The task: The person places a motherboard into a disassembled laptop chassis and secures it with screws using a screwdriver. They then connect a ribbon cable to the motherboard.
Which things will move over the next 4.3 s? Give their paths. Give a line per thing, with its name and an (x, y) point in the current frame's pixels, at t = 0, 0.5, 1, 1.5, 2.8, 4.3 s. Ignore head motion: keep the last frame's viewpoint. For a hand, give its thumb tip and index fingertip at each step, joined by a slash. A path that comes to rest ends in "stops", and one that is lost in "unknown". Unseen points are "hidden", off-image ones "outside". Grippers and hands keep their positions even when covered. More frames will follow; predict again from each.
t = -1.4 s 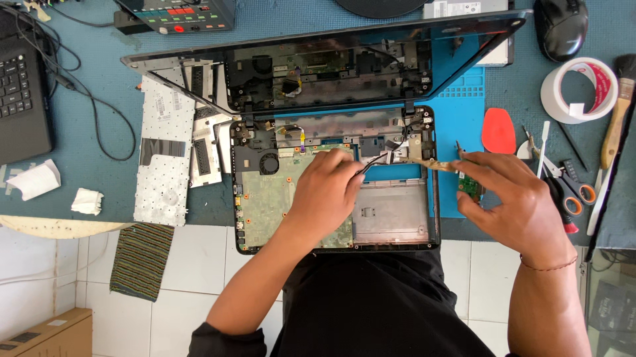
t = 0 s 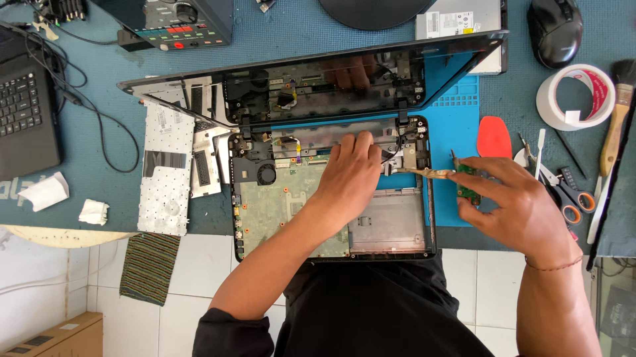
small green circuit board with ribbon cable: (467, 184) (445, 181) (443, 189) (436, 192) (422, 161) (412, 162)
left hand: (353, 170)/(366, 163) (374, 171)/(368, 171) (372, 172)/(366, 172) (372, 174)/(366, 173) (350, 178)/(344, 168) (347, 180)/(345, 167)
right hand: (464, 193)/(452, 177) (439, 189)/(431, 171) (435, 198)/(432, 179) (427, 203)/(423, 180) (417, 176)/(404, 161) (393, 184)/(393, 161)

